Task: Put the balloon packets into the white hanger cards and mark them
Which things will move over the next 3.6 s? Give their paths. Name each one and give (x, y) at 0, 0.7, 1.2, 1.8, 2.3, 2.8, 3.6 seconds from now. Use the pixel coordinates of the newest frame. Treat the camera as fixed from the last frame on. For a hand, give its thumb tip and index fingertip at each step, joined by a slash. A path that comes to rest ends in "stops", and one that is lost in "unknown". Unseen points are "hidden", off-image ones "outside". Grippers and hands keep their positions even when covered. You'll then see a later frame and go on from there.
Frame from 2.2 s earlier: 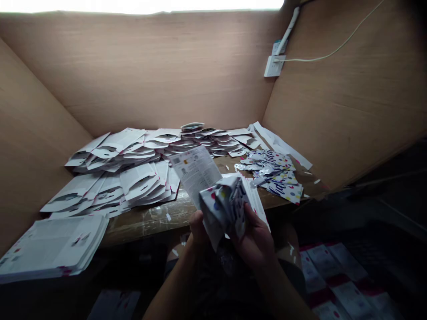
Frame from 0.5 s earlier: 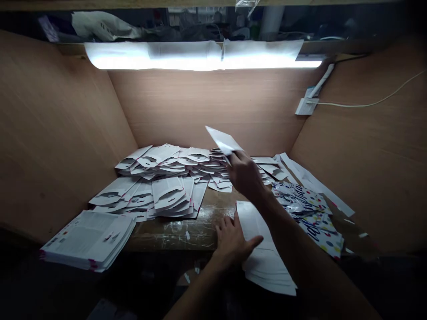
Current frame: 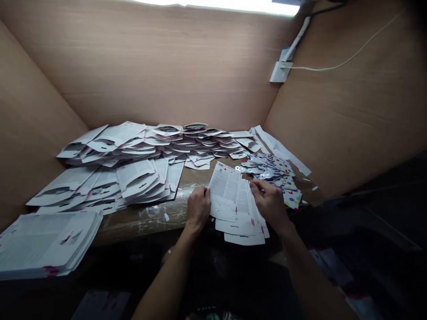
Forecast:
white hanger card: (228, 193) (214, 201) (217, 198) (217, 197) (218, 193) (221, 192) hidden
polka-dot foil balloon packet: (288, 193) (288, 193) (288, 193) (284, 192) (306, 203) (237, 225) hidden
white hanger card: hidden (253, 195) (253, 195) (253, 195) (253, 195) (253, 195) (227, 191)
left hand: (209, 189)/(210, 195) (198, 194)/(226, 195) (200, 192)/(230, 189) (208, 189)/(228, 187) (202, 183)/(225, 182) (208, 188)/(237, 190) (216, 192)/(210, 195)
right hand: (251, 184)/(247, 184) (235, 218)/(231, 217) (242, 212)/(233, 219) (292, 194)/(303, 200) (299, 212)/(301, 203) (243, 227)/(237, 210) (207, 147)/(207, 139)

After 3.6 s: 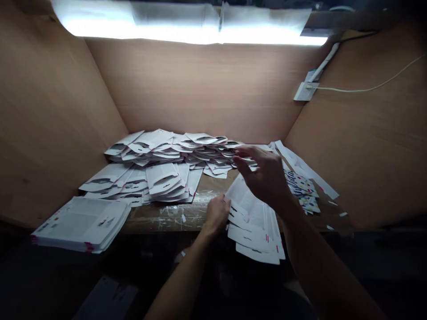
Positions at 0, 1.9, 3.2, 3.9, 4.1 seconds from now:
white hanger card: (246, 200) (230, 202) (227, 191) (242, 170) (212, 127)
polka-dot foil balloon packet: hidden (302, 174) (236, 221) hidden hidden
left hand: (233, 201)/(228, 203) (210, 190)/(230, 189) (212, 187)/(235, 185) (243, 201)/(239, 190) (251, 218)/(236, 196)
right hand: (234, 157)/(233, 149) (313, 171)/(314, 169) (255, 226)/(242, 212) (244, 192)/(240, 187) (221, 144)/(221, 141)

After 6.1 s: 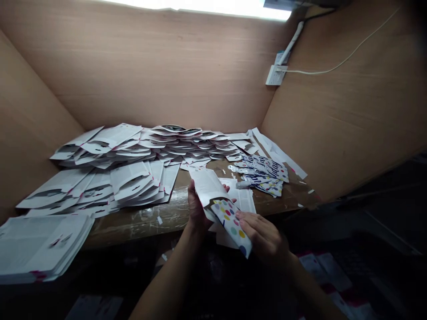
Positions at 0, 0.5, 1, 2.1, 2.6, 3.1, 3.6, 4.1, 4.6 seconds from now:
white hanger card: (209, 189) (207, 190) (201, 192) hidden hidden hidden hidden hidden hidden
polka-dot foil balloon packet: (232, 224) (223, 228) (213, 209) hidden hidden hidden hidden hidden hidden
white hanger card: (232, 194) (232, 194) (232, 194) (214, 195) (207, 198) (206, 194) (204, 184) (198, 190) (196, 195)
polka-dot foil balloon packet: hidden hidden hidden (266, 169) (274, 167) (277, 162) (224, 214) (217, 226) (208, 224)
left hand: (195, 180)/(216, 177) (193, 182)/(216, 183) (187, 185)/(210, 182) (198, 188)/(211, 189) (188, 188)/(216, 185) (189, 183)/(211, 179) (193, 180)/(218, 179) (184, 184)/(210, 180) (189, 191)/(213, 190)
right hand: (241, 235)/(231, 227) (233, 229)/(223, 223) (203, 246)/(206, 216) (227, 210)/(224, 204) (268, 170)/(268, 180) (280, 157)/(287, 158) (240, 227)/(228, 223) (229, 231)/(217, 215) (219, 233)/(211, 217)

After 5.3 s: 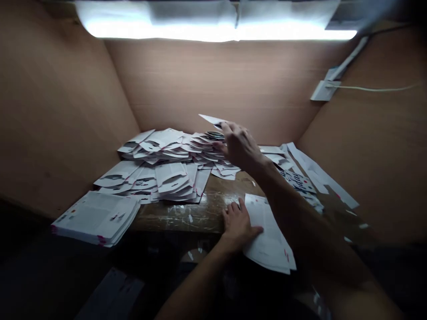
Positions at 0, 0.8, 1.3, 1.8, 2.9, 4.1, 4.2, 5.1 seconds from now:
white hanger card: (266, 231) (249, 209) (249, 206) (233, 204) (244, 197) hidden hidden hidden
polka-dot foil balloon packet: hidden hidden (306, 181) (309, 177) (264, 214) hidden hidden hidden
white hanger card: hidden (290, 221) (290, 221) (290, 221) (290, 221) (260, 211) (257, 209) (237, 191)
polka-dot foil balloon packet: hidden hidden hidden hidden (287, 177) (287, 177) (287, 177) (259, 220)
left hand: (261, 225)/(241, 200) (236, 199)/(253, 199) (232, 192)/(251, 192) (216, 189)/(237, 190) (229, 187)/(254, 193) (235, 199)/(266, 206) (231, 197)/(262, 203) (223, 184)/(247, 189)
right hand: (220, 140)/(221, 133) (267, 228)/(261, 226) (282, 208)/(273, 224) (316, 164)/(325, 175) (254, 243)/(251, 222) (270, 227)/(262, 229) (269, 224)/(262, 233) (276, 236)/(261, 229)

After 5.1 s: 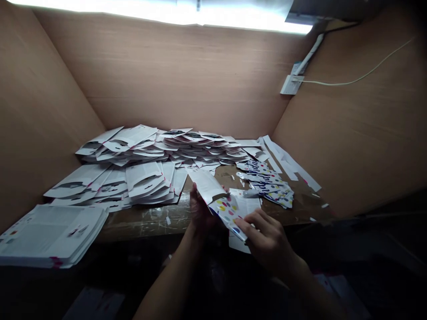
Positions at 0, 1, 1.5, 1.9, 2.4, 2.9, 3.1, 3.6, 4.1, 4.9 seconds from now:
white hanger card: (209, 188) (201, 135) hidden hidden hidden hidden hidden hidden hidden hidden
white hanger card: (246, 206) (243, 218) (242, 227) (218, 235) (220, 216) (214, 207) (215, 205) (218, 207) (220, 213) (211, 203)
left hand: (197, 182)/(224, 185) (242, 219)/(231, 203) (227, 218)/(221, 215) (196, 218)/(226, 214) (199, 201)/(233, 198) (198, 196)/(227, 191) (198, 195)/(226, 190) (203, 199)/(227, 191) (202, 200)/(225, 192) (196, 194)/(213, 188)
right hand: (247, 229)/(233, 224) (240, 151)/(239, 148) (256, 239)/(252, 236) (236, 240)/(232, 235) (244, 226)/(239, 233) (238, 216)/(236, 224) (232, 233)/(236, 220) (229, 241)/(228, 227) (243, 248)/(254, 228) (260, 178)/(260, 189)

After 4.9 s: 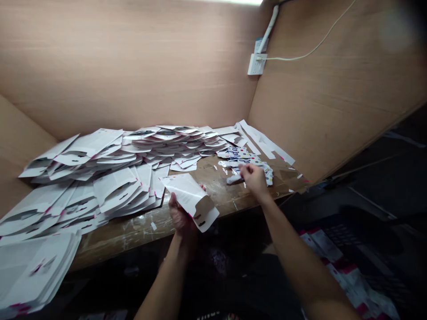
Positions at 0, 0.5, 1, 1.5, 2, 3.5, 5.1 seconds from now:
stack of white hanger cards: (33, 269) (33, 269) (33, 269) (33, 269) (33, 269) (196, 196) (202, 194)
polka-dot foil balloon packet: (235, 156) (236, 147) (207, 222) (205, 218) hidden hidden hidden
left hand: (175, 195)/(194, 184) (172, 196)/(192, 186) (172, 194)/(201, 186) (176, 197)/(204, 188) (182, 203)/(204, 195) (189, 197)/(185, 194) (192, 197)/(187, 194)
right hand: (237, 165)/(240, 175) (239, 132)/(239, 141) (219, 231)/(202, 223) (206, 238)/(188, 225) (203, 237)/(201, 224) (206, 205)/(210, 202) (229, 228)/(229, 224)

